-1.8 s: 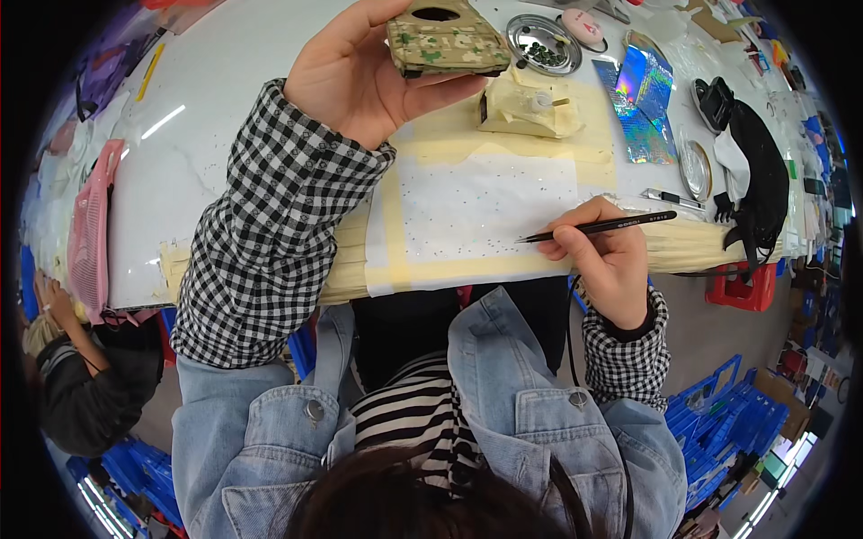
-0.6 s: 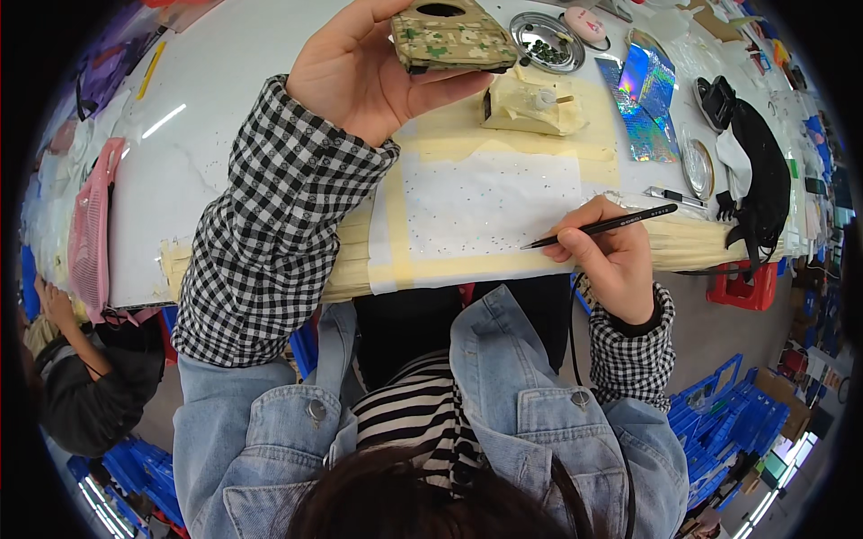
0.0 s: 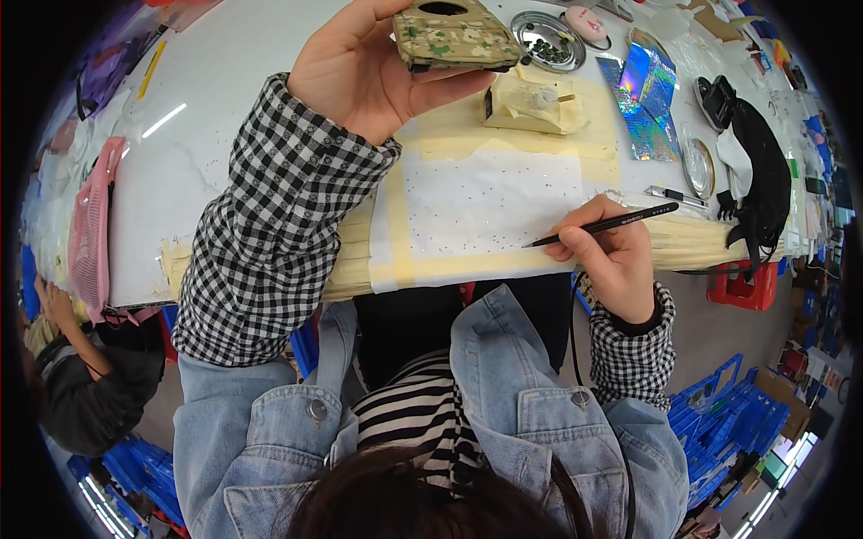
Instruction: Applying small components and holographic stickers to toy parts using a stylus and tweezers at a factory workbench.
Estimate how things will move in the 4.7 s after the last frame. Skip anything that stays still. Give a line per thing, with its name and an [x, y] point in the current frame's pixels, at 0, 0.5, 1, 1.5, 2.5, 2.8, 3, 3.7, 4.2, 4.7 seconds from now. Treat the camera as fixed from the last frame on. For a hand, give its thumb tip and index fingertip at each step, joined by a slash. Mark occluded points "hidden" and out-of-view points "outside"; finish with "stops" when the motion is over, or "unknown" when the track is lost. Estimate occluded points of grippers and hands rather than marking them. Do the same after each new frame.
camouflage plastic shell: [454, 34] [455, 34] [456, 34] [457, 35] [468, 55] [474, 54] stops
black tweezers: [603, 225] [602, 225] [604, 225] [607, 224] [690, 158] [677, 85] [646, 65] [635, 71] stops
left hand: outside outside outside outside [419, 8]/[487, 16] [421, 7]/[486, 16] [425, 7]/[490, 17] stops
right hand: [564, 233]/[561, 233] [564, 231]/[562, 233] [567, 231]/[563, 235] [570, 229]/[566, 231] [659, 138]/[641, 132] [604, 56]/[593, 50] [574, 45]/[563, 41] [560, 53]/[552, 47] [559, 55]/[557, 46] unknown

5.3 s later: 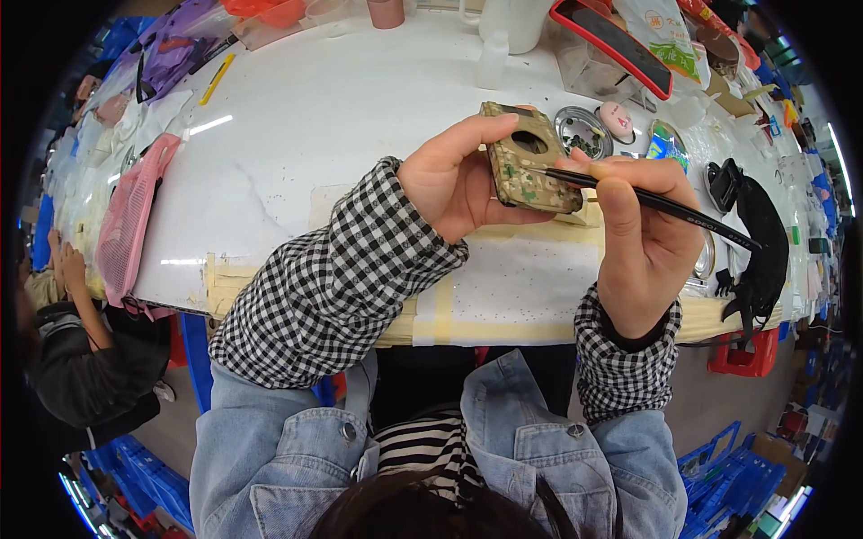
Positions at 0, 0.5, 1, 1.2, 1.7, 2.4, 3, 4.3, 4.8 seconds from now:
black tweezers: [649, 198] [646, 199] [645, 196] [648, 195] [649, 196] [647, 197] [669, 259] [644, 222] [644, 219]
thin wooden toothpick: [593, 200] [593, 200] [593, 200] [593, 200] [593, 200] [593, 200] [593, 200] [582, 172] [580, 170]
right hand: [598, 185]/[597, 172] [590, 183]/[589, 172] [599, 184]/[597, 169] [603, 184]/[598, 171] [601, 181]/[598, 171] [599, 182]/[596, 172] [648, 204]/[647, 196] [609, 177]/[606, 163] [609, 174]/[604, 162]

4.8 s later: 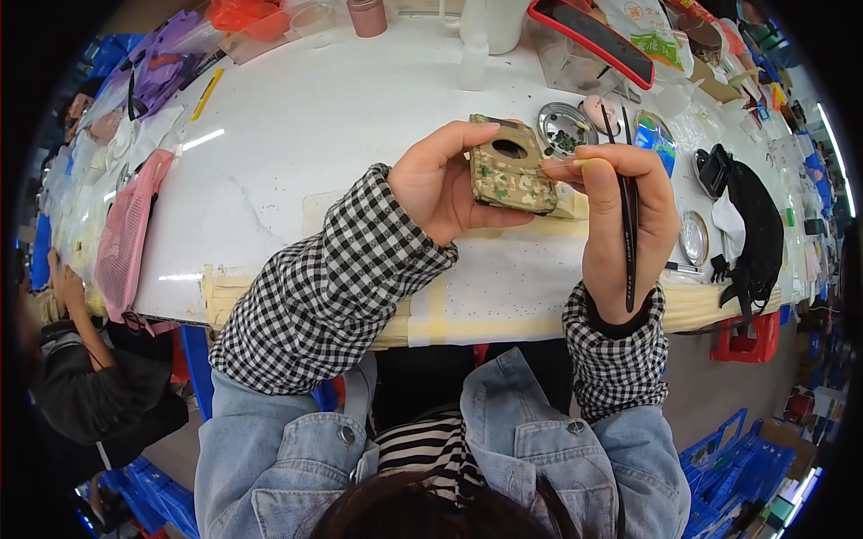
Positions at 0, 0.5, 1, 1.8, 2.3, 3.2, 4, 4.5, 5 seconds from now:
camouflage plastic shell: [511, 164] [502, 150] [502, 143] [504, 145] [504, 145] [505, 151] stops
black tweezers: [628, 206] [648, 237] [633, 259] [588, 277] [586, 276] [636, 182] [629, 181] stops
thin wooden toothpick: [561, 162] [595, 180] [571, 196] stops
left hand: [479, 120]/[526, 137] [467, 111]/[515, 120] [467, 103]/[516, 122] [464, 107]/[516, 124] [466, 107]/[514, 123] [469, 112]/[521, 129] [472, 111]/[522, 131] unknown
right hand: [591, 165]/[585, 153] [622, 179]/[627, 178] [610, 247]/[627, 200] [553, 278]/[546, 278] [553, 280]/[546, 280] [611, 169]/[588, 157] [596, 166]/[579, 157] [596, 171]/[578, 156] [597, 173]/[579, 159]

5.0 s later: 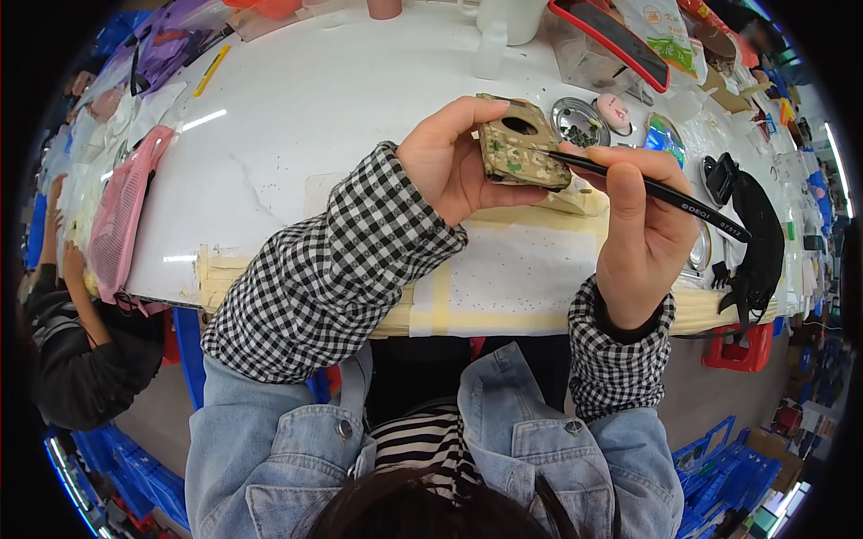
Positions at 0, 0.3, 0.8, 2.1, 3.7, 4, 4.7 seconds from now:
black tweezers: [647, 185] [647, 185] [646, 189] [644, 195] [644, 193] [644, 193] [664, 252]
right hand: [616, 169]/[598, 153] [614, 170]/[599, 154] [613, 171]/[597, 154] [602, 176]/[592, 155] [627, 176]/[598, 162] [627, 176]/[597, 162] [641, 191]/[639, 183]

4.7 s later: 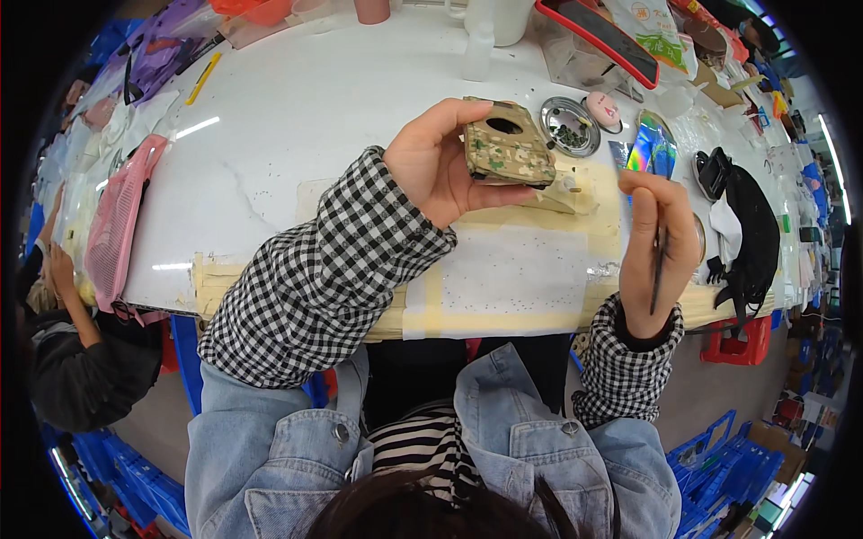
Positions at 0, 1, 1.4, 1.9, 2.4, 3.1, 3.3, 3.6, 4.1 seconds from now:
black tweezers: [659, 249] [644, 197] [641, 197] [672, 202] [640, 232] [599, 270] stops
thin wooden toothpick: [573, 190] [576, 151] [575, 152] [615, 157] [574, 188] stops
right hand: [635, 189]/[633, 180] [605, 156]/[598, 143] [607, 153]/[597, 142] [646, 157]/[636, 148] [624, 207]/[638, 162] [573, 266]/[563, 261] stops

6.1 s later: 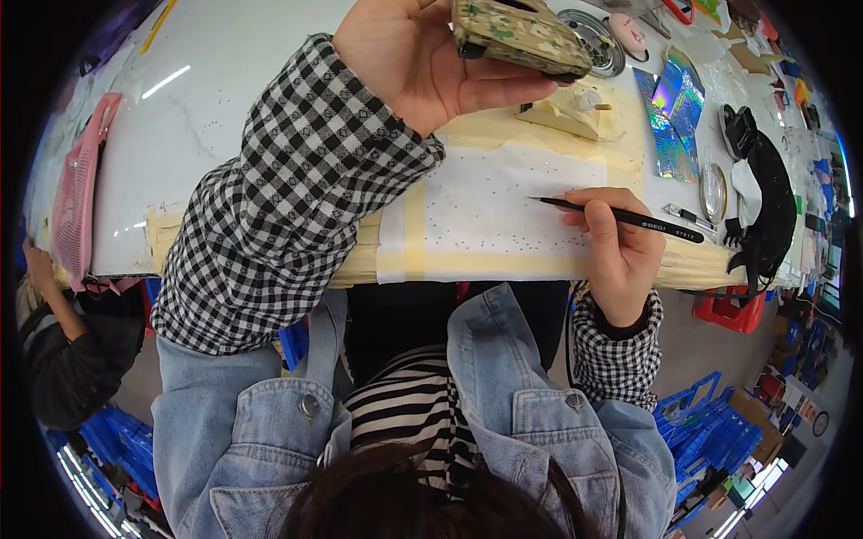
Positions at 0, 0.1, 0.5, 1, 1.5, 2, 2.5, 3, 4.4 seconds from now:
camouflage plastic shell: [519, 34] [518, 35] [514, 38] [525, 113] [502, 141] [496, 164] [497, 165] [501, 166] [502, 158]
black tweezers: [619, 214] [619, 215] [667, 252] [756, 212] [757, 152] [744, 122] [723, 125] [719, 136] [741, 116]
right hand: [588, 203]/[576, 198] [588, 204]/[576, 198] [639, 228]/[627, 204] [720, 223]/[691, 170] [653, 223]/[633, 164] [620, 279]/[573, 185] [588, 281]/[553, 193] [575, 284]/[547, 191] [599, 283]/[558, 184]

